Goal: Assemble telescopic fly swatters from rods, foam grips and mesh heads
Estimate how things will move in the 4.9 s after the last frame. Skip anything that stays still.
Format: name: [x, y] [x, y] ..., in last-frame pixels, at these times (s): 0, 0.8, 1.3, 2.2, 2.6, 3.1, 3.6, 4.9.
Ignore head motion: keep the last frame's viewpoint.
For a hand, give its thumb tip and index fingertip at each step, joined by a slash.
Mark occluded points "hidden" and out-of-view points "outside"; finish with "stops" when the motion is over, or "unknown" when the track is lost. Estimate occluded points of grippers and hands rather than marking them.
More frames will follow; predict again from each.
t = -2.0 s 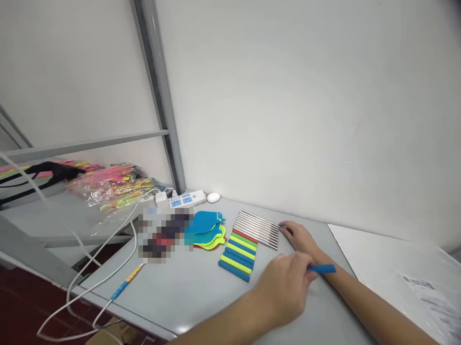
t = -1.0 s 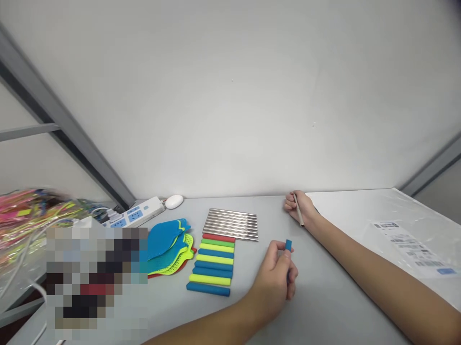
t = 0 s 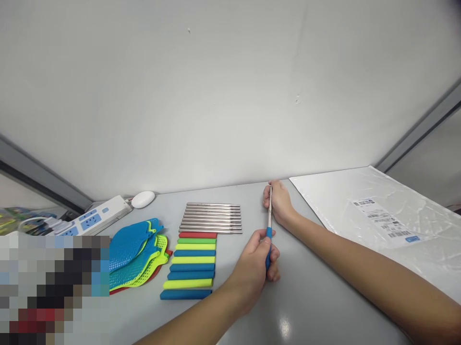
blue foam grip: [268, 247] [268, 232] [273, 221] [271, 225] [270, 229] [269, 233] hidden [262, 228]
telescopic metal rod: [270, 207] [270, 204] [278, 207] [286, 187] [284, 195] [281, 195] [264, 193] [255, 219]
blue mesh swatter head: [130, 241] [130, 241] [130, 241] [130, 241] [130, 241] [130, 241] [130, 241] [150, 240]
left hand: [270, 237]/[276, 236] [274, 238]/[274, 234] [278, 254]/[269, 228] [288, 267]/[297, 270] [290, 268]/[296, 269] [288, 271]/[295, 267] [288, 278]/[298, 272] [144, 250]/[149, 241]
right hand: [270, 182]/[269, 184] [269, 168]/[272, 187] [281, 166]/[285, 194] [279, 179]/[282, 203] [273, 189]/[275, 211] [267, 197]/[273, 216] [256, 202]/[263, 215] [247, 225]/[264, 232]

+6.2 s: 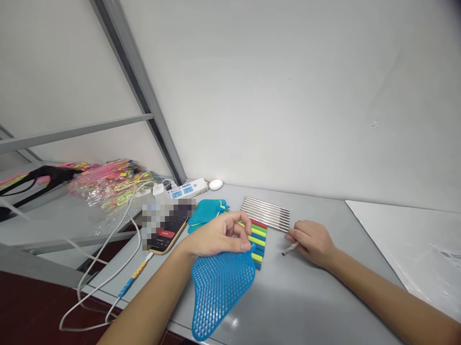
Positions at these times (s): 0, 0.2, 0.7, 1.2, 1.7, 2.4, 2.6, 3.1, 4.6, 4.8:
blue foam grip: hidden hidden hidden hidden [331, 227] [358, 224] [357, 229] [363, 229] [315, 266] [311, 269]
telescopic metal rod: [291, 248] [282, 251] [274, 242] [271, 249] [269, 247] [282, 213] [281, 216] [283, 217] [319, 238] [323, 243]
blue mesh swatter head: [222, 286] [231, 291] [230, 278] [228, 281] [221, 269] [246, 205] [247, 208] [249, 210] [327, 189] [344, 206]
left hand: [252, 246]/[249, 236] [256, 268]/[259, 247] [254, 253]/[258, 246] [251, 260]/[257, 254] [253, 259]/[266, 243] [251, 203]/[252, 203] [256, 209]/[255, 207] [259, 210]/[258, 208] [335, 278]/[323, 291] [322, 281]/[323, 288]
right hand: [288, 235]/[294, 242] [285, 241]/[285, 240] [286, 241]/[274, 230] [290, 244]/[273, 238] [289, 244]/[274, 236] [314, 215]/[291, 209] [310, 221]/[290, 214] [312, 223]/[293, 216] [321, 230]/[308, 243] [332, 219]/[316, 230]

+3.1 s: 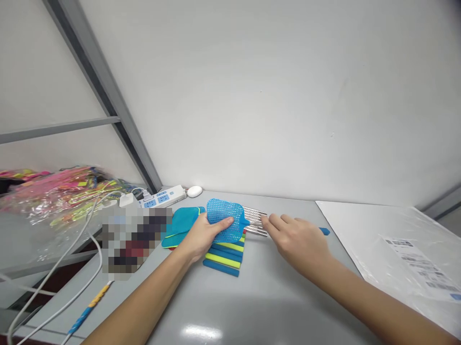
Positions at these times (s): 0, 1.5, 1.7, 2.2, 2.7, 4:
blue foam grip: [324, 231] [286, 269] [284, 272] [263, 315] [262, 308] [266, 297]
telescopic metal rod: [258, 224] [290, 242] [294, 246] [291, 258] [290, 257] [292, 265]
blue mesh swatter head: [226, 218] [299, 194] [312, 209] [311, 227] [310, 227] [328, 224]
left hand: [234, 219]/[235, 216] [302, 278]/[294, 292] [293, 283]/[294, 290] [287, 263]/[295, 275] [286, 257]/[288, 274] [289, 257]/[300, 279]
right hand: [283, 228]/[267, 223] [290, 234]/[280, 247] [300, 223]/[288, 234] [294, 238]/[282, 253] [292, 236]/[304, 256] [288, 248]/[294, 276]

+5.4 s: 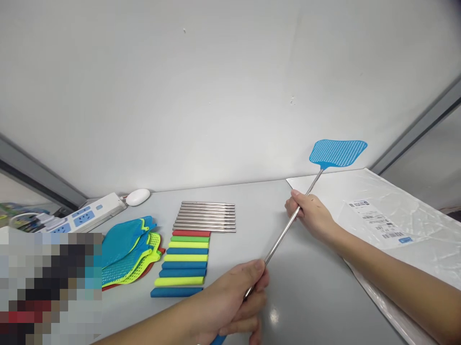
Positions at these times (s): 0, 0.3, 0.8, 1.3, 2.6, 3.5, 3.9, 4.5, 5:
blue foam grip: [219, 339] [210, 335] [207, 336] hidden hidden outside outside outside outside
telescopic metal rod: [287, 228] [295, 218] [292, 215] [323, 207] [316, 344] outside outside outside outside
blue mesh swatter head: [336, 152] [350, 146] [356, 135] [415, 114] hidden hidden hidden hidden hidden
left hand: [258, 256]/[262, 288] [257, 255]/[256, 291] [256, 254]/[253, 293] [265, 264]/[261, 297] unknown
right hand: [292, 192]/[303, 217] [312, 173]/[317, 196] [289, 197]/[297, 222] [344, 166]/[342, 191] [365, 339]/outside outside outside/[304, 343] outside/[309, 339] outside/[309, 338]

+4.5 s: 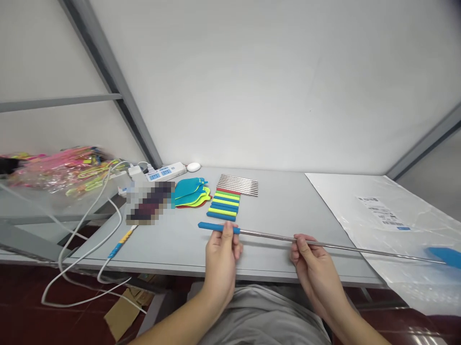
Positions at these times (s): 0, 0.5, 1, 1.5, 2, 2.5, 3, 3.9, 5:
blue foam grip: [218, 228] [249, 222] [189, 213] [155, 214] [158, 212] [209, 217] [247, 209] [220, 227] [277, 230]
telescopic metal rod: [317, 243] [347, 250] [290, 227] [252, 222] [256, 221] [283, 224] [299, 219] [275, 226] [309, 226]
blue mesh swatter head: [447, 256] outside [414, 242] [373, 231] [378, 233] [378, 234] [378, 234] [342, 229] [348, 222]
left hand: [229, 222]/[235, 228] [253, 218]/[259, 224] [192, 206]/[200, 213] [161, 207]/[166, 213] [167, 203]/[173, 211] [224, 210]/[228, 218] [258, 208]/[263, 214] [203, 216]/[204, 231] [262, 225]/[255, 243]
right hand: [300, 238]/[297, 238] [301, 238]/[297, 236] [313, 230]/[308, 228] [331, 223]/[323, 222] [338, 223]/[335, 225] [335, 223]/[330, 225] [332, 224]/[319, 222] [333, 226]/[338, 241] [334, 221]/[337, 239]

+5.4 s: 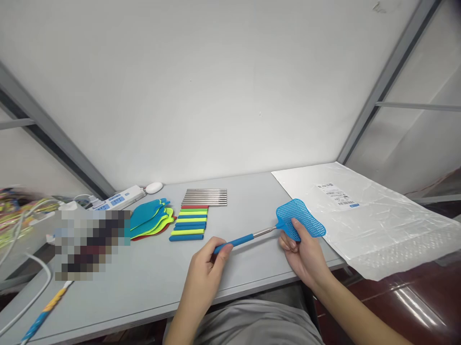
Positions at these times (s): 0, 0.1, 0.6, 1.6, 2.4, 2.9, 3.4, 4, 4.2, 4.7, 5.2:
blue foam grip: [235, 242] [235, 242] [250, 258] [254, 240] [261, 231] [266, 225] stops
telescopic metal rod: [264, 231] [265, 230] [264, 233] [250, 216] [258, 206] [256, 204] [254, 206] [254, 206] [254, 206] [254, 206] hidden
blue mesh swatter head: [299, 219] [300, 219] [280, 200] [246, 195] [257, 189] [252, 188] stops
blue foam grip: [186, 238] [186, 238] [186, 238] [186, 238] [186, 238] [186, 238] [186, 238] [179, 244] [182, 247] [175, 216] [197, 198]
telescopic metal rod: hidden hidden hidden hidden hidden hidden [195, 196] [201, 192] [202, 192] [215, 180] [234, 193]
left hand: [230, 247]/[227, 255] [229, 247]/[227, 255] [251, 266]/[240, 280] [258, 238]/[253, 246] [261, 215]/[255, 214] [261, 216]/[257, 218] [177, 253]/[181, 252] [179, 252]/[179, 246] [185, 253]/[183, 245] [171, 223]/[177, 221] [194, 199]/[199, 199]
right hand: [294, 219]/[299, 234] [294, 219]/[299, 233] [273, 230]/[265, 219] [268, 245]/[262, 230] [267, 247]/[267, 224] [270, 248]/[269, 225] [244, 241]/[238, 227] [207, 190]/[210, 194] [209, 190]/[212, 193] [229, 185]/[230, 184] [248, 197]/[242, 195]

